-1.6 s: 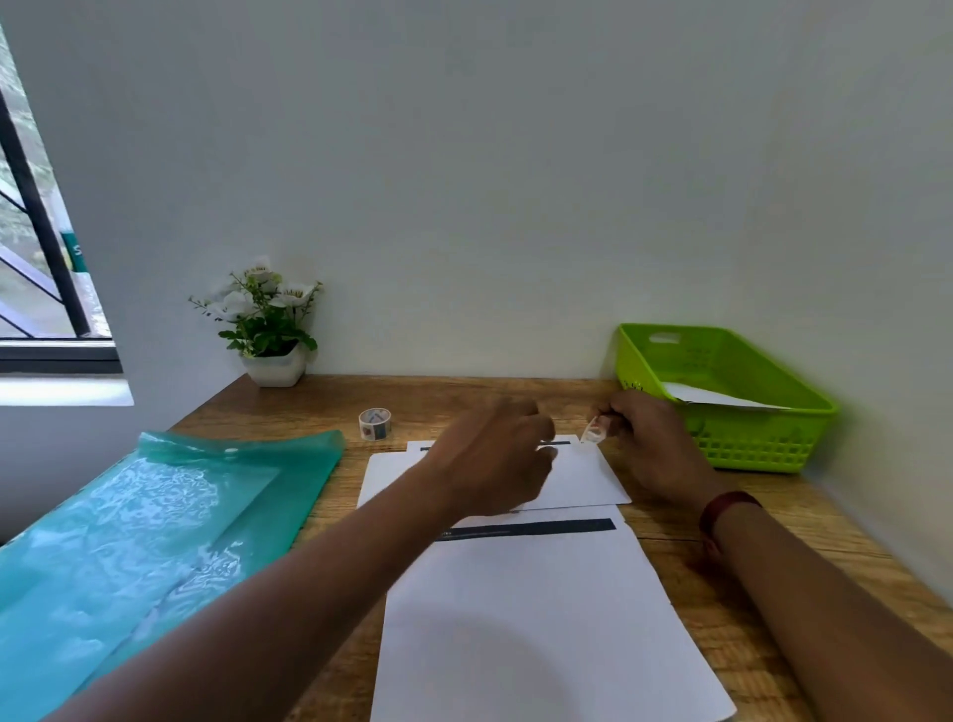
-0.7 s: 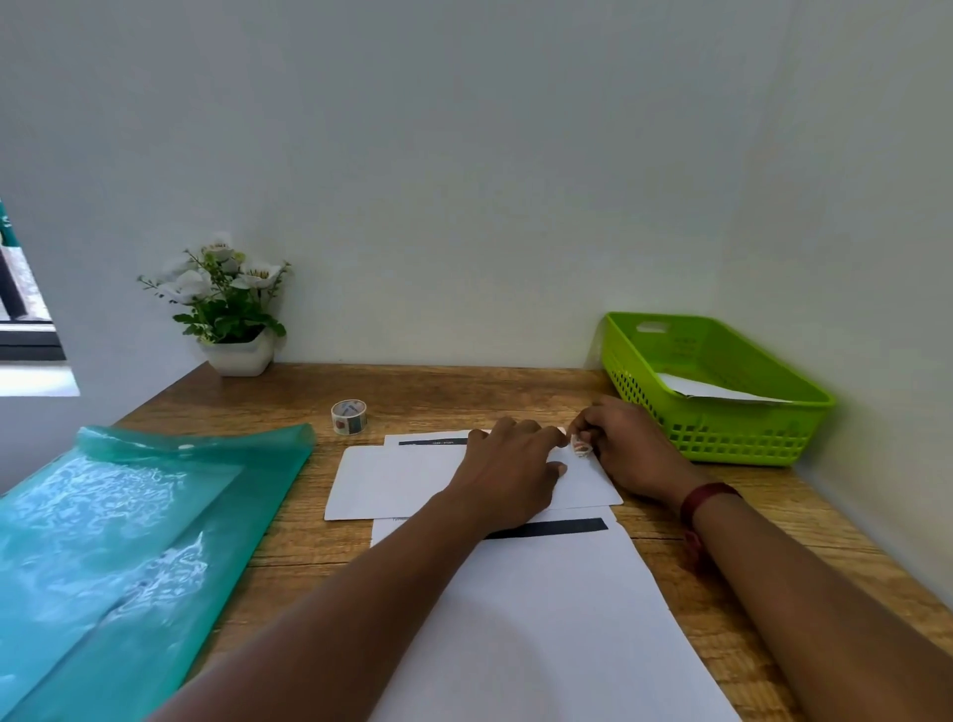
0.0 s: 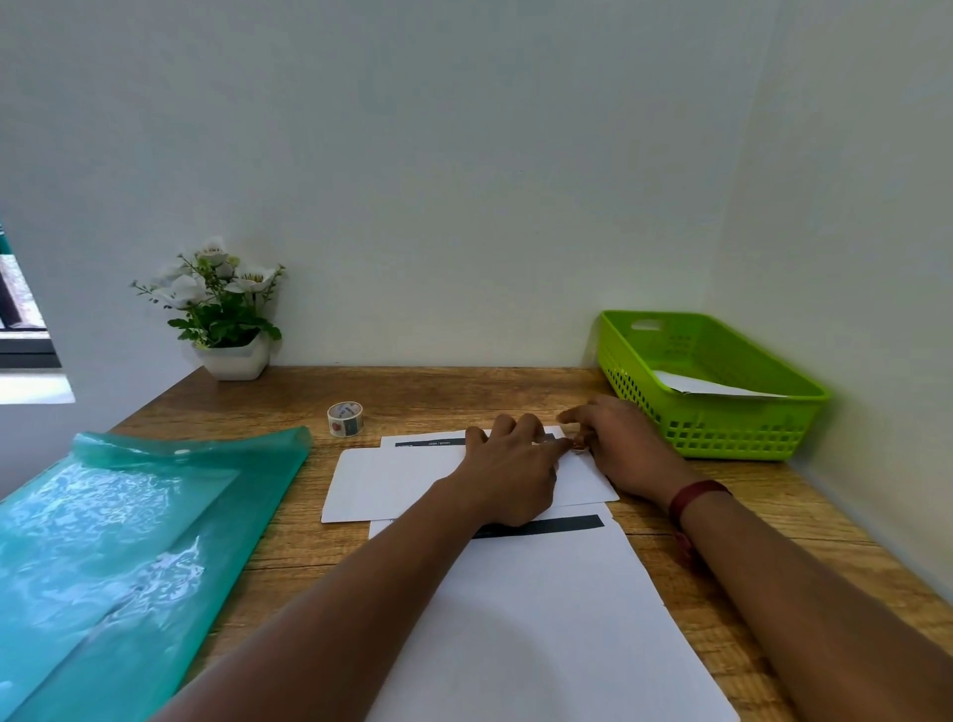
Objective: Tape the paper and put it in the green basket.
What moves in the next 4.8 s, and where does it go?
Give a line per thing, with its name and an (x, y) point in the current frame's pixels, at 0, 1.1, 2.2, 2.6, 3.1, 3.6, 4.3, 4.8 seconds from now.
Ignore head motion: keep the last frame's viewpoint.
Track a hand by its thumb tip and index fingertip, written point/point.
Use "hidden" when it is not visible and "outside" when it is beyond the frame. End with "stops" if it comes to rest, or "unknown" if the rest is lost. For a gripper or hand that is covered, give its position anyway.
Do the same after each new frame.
small piece of patterned tape: (575, 439) (579, 447) (553, 424) (554, 419) (548, 366) (515, 282) (639, 240) (670, 319)
white envelope: (454, 481) (454, 481) (448, 486) (458, 481) (468, 429) (535, 362) (713, 306) (735, 345)
left hand: (554, 463)/(566, 431) (508, 418)/(516, 405) (448, 423)/(415, 465) (436, 430)/(398, 461) (451, 384)/(437, 416) (473, 353)/(491, 386) (669, 320)/(663, 333) (669, 365)/(672, 382)
right hand: (590, 434)/(560, 419) (623, 426)/(597, 434) (469, 503)/(458, 485) (481, 492)/(469, 482) (525, 419)/(515, 426) (566, 387)/(547, 406) (752, 315)/(749, 342) (772, 316)/(770, 377)

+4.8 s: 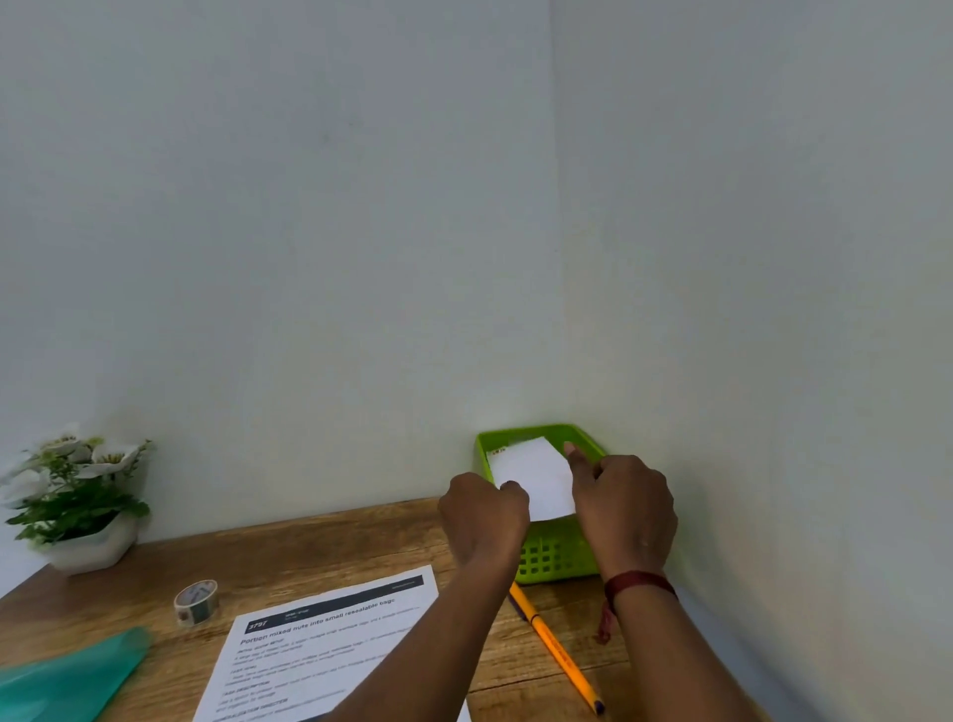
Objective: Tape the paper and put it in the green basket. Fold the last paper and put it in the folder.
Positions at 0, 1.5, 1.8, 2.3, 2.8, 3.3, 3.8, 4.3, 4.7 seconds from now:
white envelope: (535, 476) (539, 507) stops
printed paper sheet: (331, 667) (331, 667) (331, 667) outside outside outside (316, 717) outside outside
left hand: (503, 495)/(501, 514) (297, 584)/(291, 552) (311, 634)/(299, 572) (306, 660)/(295, 578) (304, 659)/(294, 574) (291, 643)/(291, 577) (269, 613)/(279, 552) (268, 634)/(295, 614) (309, 659)/(305, 626)
right hand: (573, 440)/(590, 492) (368, 603)/(377, 561) (358, 643)/(379, 563) (360, 648)/(385, 563) (360, 645)/(392, 552) (372, 633)/(385, 553) (406, 591)/(392, 544) (403, 606)/(375, 602) (360, 644)/(370, 596)

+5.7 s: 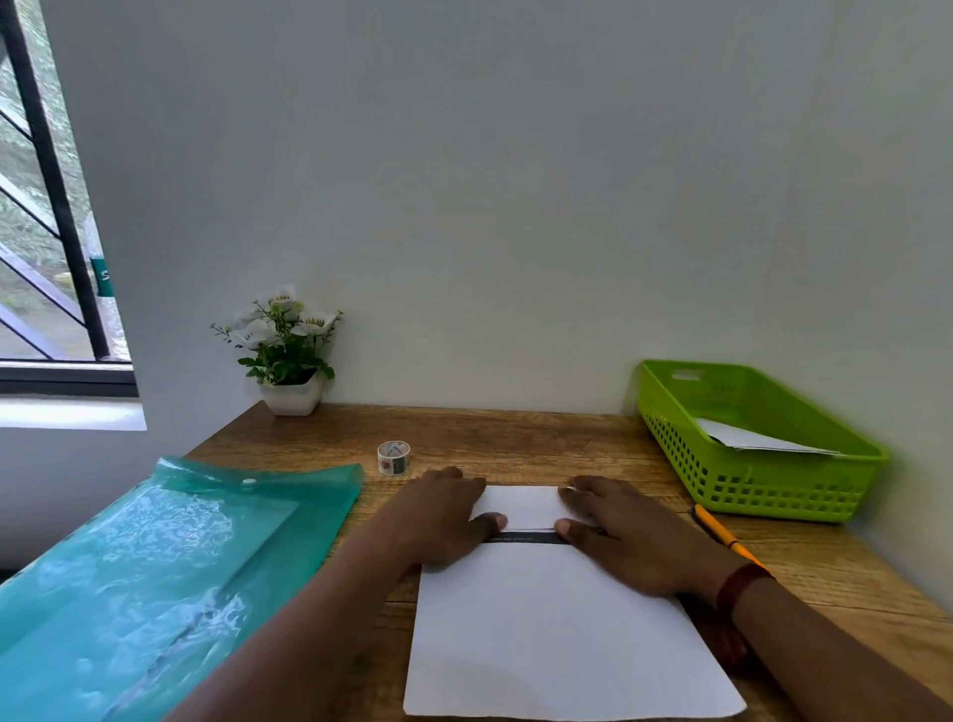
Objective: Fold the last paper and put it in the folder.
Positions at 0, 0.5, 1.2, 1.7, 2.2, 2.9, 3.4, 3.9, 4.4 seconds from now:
printed paper sheet: (551, 588) (544, 589) (546, 572) (538, 542) (531, 537) (530, 534) (528, 532) (540, 534) (540, 536)
left hand: (505, 515)/(486, 476) (506, 520)/(483, 463) (497, 486)/(486, 434) (480, 475)/(481, 465) (480, 498)/(492, 454) (528, 534)/(519, 482) (495, 513)/(469, 473) (504, 517)/(475, 459) (506, 522)/(489, 487)
right hand: (559, 522)/(557, 482) (562, 528)/(560, 470) (607, 473)/(593, 464) (598, 473)/(587, 469) (560, 525)/(559, 477) (527, 554)/(524, 488) (562, 521)/(564, 480) (570, 517)/(579, 466) (569, 520)/(574, 466)

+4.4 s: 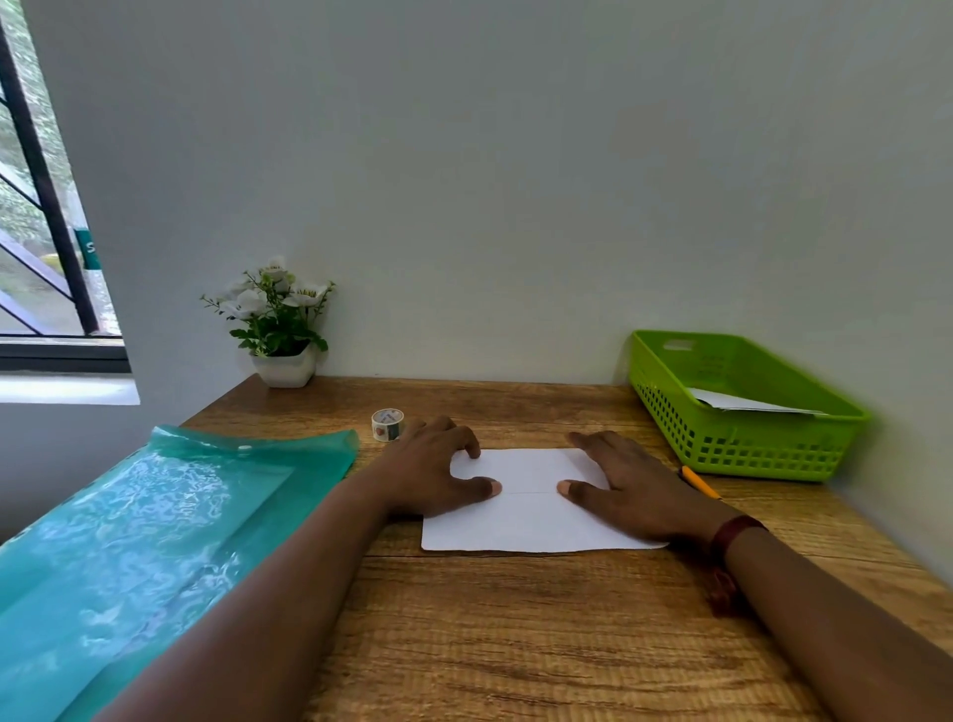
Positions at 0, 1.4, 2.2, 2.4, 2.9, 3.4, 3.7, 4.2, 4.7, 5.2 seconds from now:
printed paper sheet: (532, 497) (528, 475) (524, 463) (526, 464) (525, 469) (523, 468) (522, 469) (529, 470) (520, 483) (520, 483)
left hand: (499, 484)/(482, 452) (476, 433)/(466, 400) (464, 464)/(472, 457) (488, 472)/(484, 451) (519, 487)/(498, 452) (524, 496)/(513, 445) (526, 490)/(494, 441) (529, 489)/(493, 441) (519, 485)/(489, 445) (205, 446)/(190, 427)
right hand: (560, 482)/(566, 431) (577, 448)/(578, 407) (579, 477)/(573, 472) (568, 482)/(560, 462) (534, 492)/(545, 449) (518, 492)/(520, 450) (536, 480)/(550, 447) (540, 484)/(562, 444) (545, 489)/(564, 441) (342, 486)/(343, 418)

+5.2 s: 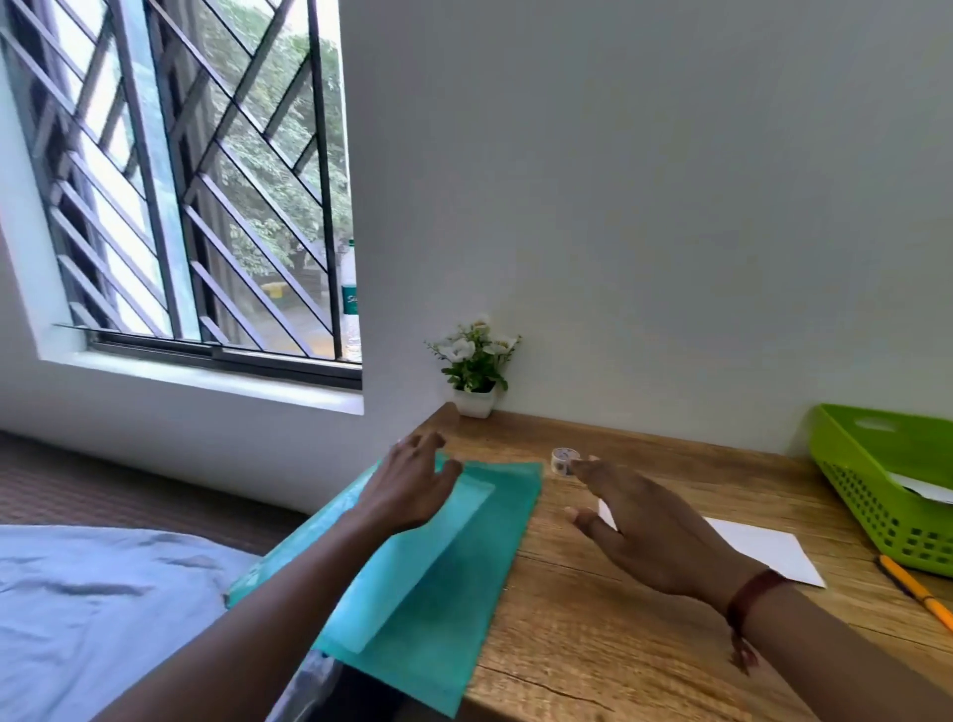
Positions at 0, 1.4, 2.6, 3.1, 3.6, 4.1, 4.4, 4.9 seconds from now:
white envelope with yellow flap strip: (402, 558) (402, 558) (435, 437) (438, 371) (431, 353) (495, 418) (564, 431) (626, 474)
left hand: (455, 459)/(438, 443) (367, 469)/(358, 459) (377, 472)/(365, 460) (377, 475)/(363, 463) (378, 476)/(364, 461) (430, 498)/(397, 422) (514, 500)/(486, 407) (706, 531)/(684, 418)
right hand: (563, 507)/(558, 454) (459, 454)/(467, 457) (491, 374)/(482, 371) (495, 311)/(472, 297) (517, 303)/(508, 297) (610, 398)/(612, 387) (669, 430)/(669, 420) (733, 462)/(734, 456)

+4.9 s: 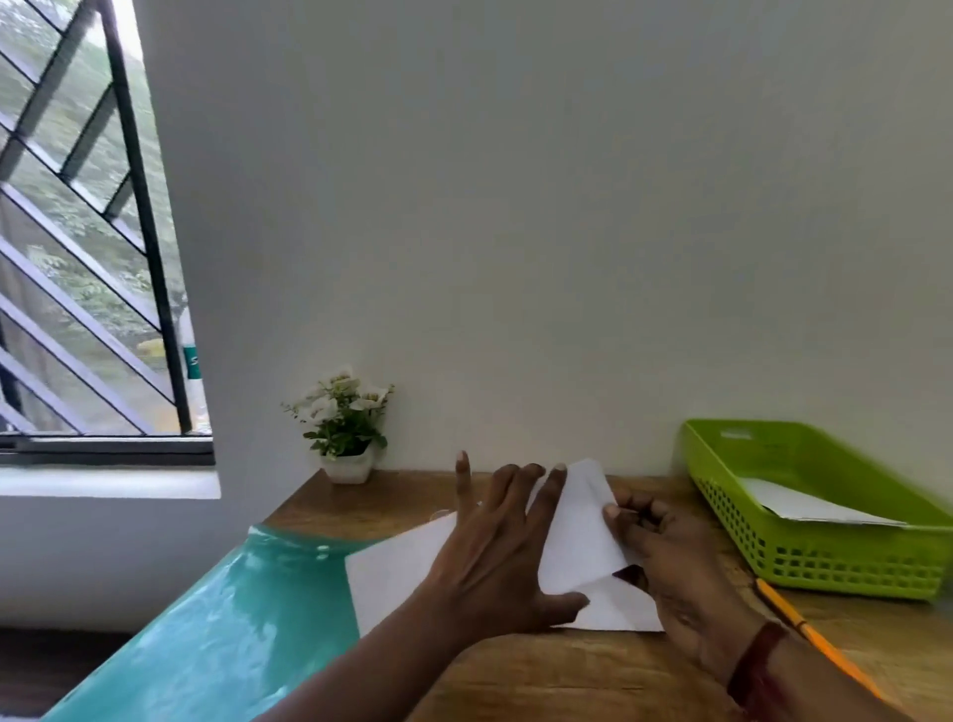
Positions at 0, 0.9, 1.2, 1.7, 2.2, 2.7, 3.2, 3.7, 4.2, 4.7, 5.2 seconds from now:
printed paper sheet: (606, 607) (606, 607) (606, 607) (606, 607) (606, 607) (606, 607) (606, 607) (606, 607) (606, 607) (579, 599) (649, 536)
white envelope with yellow flap strip: (484, 554) (476, 571) (472, 571) (469, 566) (477, 544) (494, 555) (511, 545) (525, 536) (465, 519) (433, 521) (431, 507)
left hand: (583, 599)/(550, 468) (583, 585)/(534, 468) (576, 577)/(525, 460) (572, 582)/(528, 460) (551, 589)/(535, 460) (573, 624)/(566, 488) (543, 603)/(549, 487) (545, 592)/(531, 466) (505, 566)/(480, 458) (480, 555)/(464, 456) (475, 541)/(455, 445)
right hand: (603, 509)/(604, 501) (583, 544)/(593, 500) (578, 558)/(589, 497) (610, 517)/(595, 504) (601, 537)/(588, 515) (598, 573)/(584, 547) (623, 548)/(606, 528) (632, 544)/(622, 529) (614, 553)/(608, 531) (583, 606)/(584, 552) (675, 518)/(677, 509)

